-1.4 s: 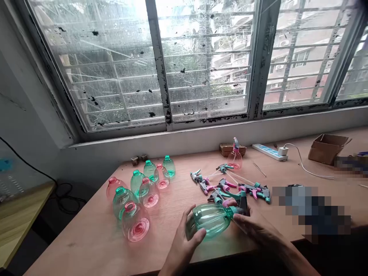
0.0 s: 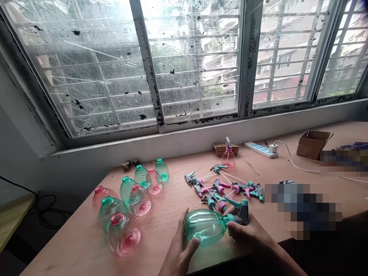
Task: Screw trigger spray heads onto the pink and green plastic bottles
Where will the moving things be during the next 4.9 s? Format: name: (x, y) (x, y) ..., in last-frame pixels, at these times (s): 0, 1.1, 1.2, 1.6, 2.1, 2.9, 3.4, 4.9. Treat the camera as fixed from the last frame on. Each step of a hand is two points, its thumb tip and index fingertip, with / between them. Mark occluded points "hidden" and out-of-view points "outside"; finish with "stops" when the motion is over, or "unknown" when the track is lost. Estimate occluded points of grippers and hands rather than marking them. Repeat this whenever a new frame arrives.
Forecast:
left hand: (195, 237)/(187, 210) (204, 255)/(185, 209) (204, 257)/(187, 209) (204, 253)/(187, 210) (203, 252)/(188, 211) (203, 256)/(187, 211) (203, 259)/(186, 211) (198, 246)/(189, 211)
right hand: (229, 223)/(228, 218) (226, 229)/(224, 221) stops

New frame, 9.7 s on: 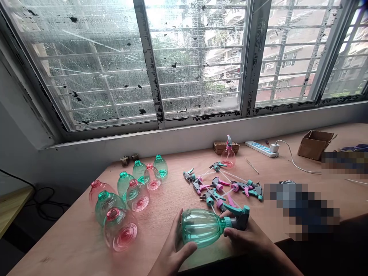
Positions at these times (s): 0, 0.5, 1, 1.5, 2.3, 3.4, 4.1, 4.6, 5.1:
left hand: (193, 242)/(184, 209) (193, 237)/(189, 212) (196, 246)/(183, 208) (196, 252)/(184, 208) (198, 249)/(187, 209) (195, 244)/(185, 208) (197, 248)/(183, 208) (196, 244)/(185, 208) (195, 244)/(186, 210)

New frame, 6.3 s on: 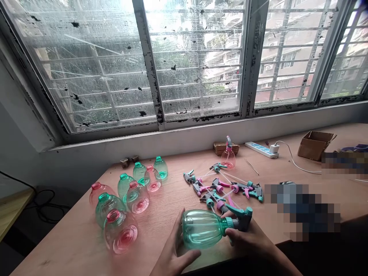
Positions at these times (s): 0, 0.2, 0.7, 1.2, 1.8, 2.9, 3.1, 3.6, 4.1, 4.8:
left hand: (196, 248)/(186, 208) (196, 253)/(184, 209) (197, 253)/(186, 209) (194, 245)/(192, 214) (198, 256)/(185, 210) (196, 251)/(185, 210) (192, 247)/(185, 211) (194, 249)/(187, 212) (195, 250)/(187, 211) (194, 245)/(189, 211)

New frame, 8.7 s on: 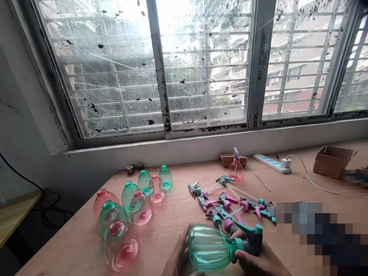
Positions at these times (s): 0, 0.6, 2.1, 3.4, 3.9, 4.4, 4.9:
green translucent plastic bottle: (210, 247) (212, 247) (213, 252) (210, 258) (219, 251) (253, 173) (249, 172)
teal and grey trigger spray head: (254, 239) (256, 240) (255, 237) (248, 231) (254, 218) (254, 156) (250, 154)
left hand: (200, 275)/(192, 226) (202, 274)/(191, 225) outside/(197, 231) (192, 252)/(199, 233) (196, 260)/(200, 230) (201, 258)/(199, 230) (204, 264)/(202, 234)
right hand: (238, 253)/(232, 244) (237, 254)/(236, 246) (240, 239)/(236, 242) (232, 264)/(223, 237) (227, 273)/(224, 227) (248, 172)/(258, 166) (236, 173)/(261, 162)

